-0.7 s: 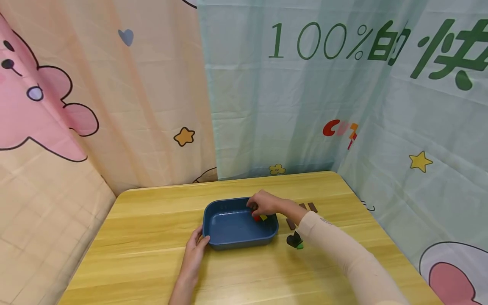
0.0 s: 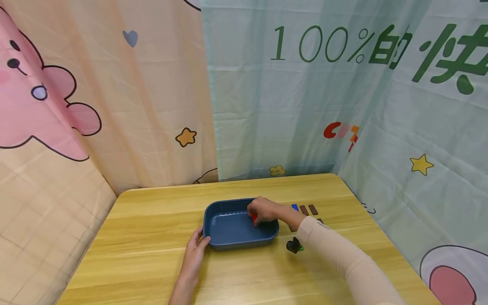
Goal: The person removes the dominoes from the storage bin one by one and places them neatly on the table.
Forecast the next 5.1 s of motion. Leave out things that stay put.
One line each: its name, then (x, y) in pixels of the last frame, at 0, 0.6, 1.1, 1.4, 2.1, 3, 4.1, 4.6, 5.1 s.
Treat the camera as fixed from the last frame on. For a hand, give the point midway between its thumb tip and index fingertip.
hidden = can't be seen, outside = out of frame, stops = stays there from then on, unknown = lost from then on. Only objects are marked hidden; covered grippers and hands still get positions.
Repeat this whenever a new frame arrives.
red domino: (255, 219) (252, 220) (259, 215) (265, 212) (281, 214) (308, 232) (313, 245) stops
right hand: (250, 223) (248, 219) (257, 214) (263, 211) (279, 212) (306, 229) (306, 243) (296, 227) (278, 213)

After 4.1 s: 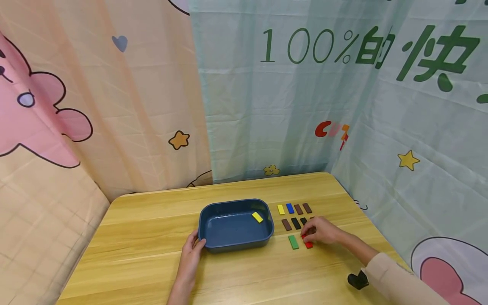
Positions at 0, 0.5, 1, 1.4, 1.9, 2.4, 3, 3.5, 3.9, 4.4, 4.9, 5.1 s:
yellow domino: (257, 217) (257, 217) (257, 217) (257, 217) (257, 217) (257, 218) (255, 219) (251, 220) (250, 215) (252, 211) (268, 202) (277, 201)
right hand: (302, 241) (291, 225) (273, 212) (256, 210) (249, 216) (251, 220) (251, 222) (249, 224) (247, 218) (248, 211) (263, 200) (272, 203)

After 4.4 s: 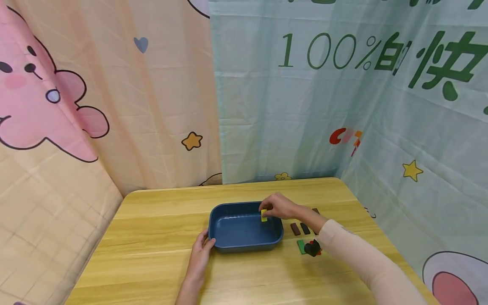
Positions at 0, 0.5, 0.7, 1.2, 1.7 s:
yellow domino: (264, 215) (280, 207) (289, 207) (305, 218) (320, 233)
right hand: (259, 215) (274, 205) (284, 208) (300, 215) (315, 230)

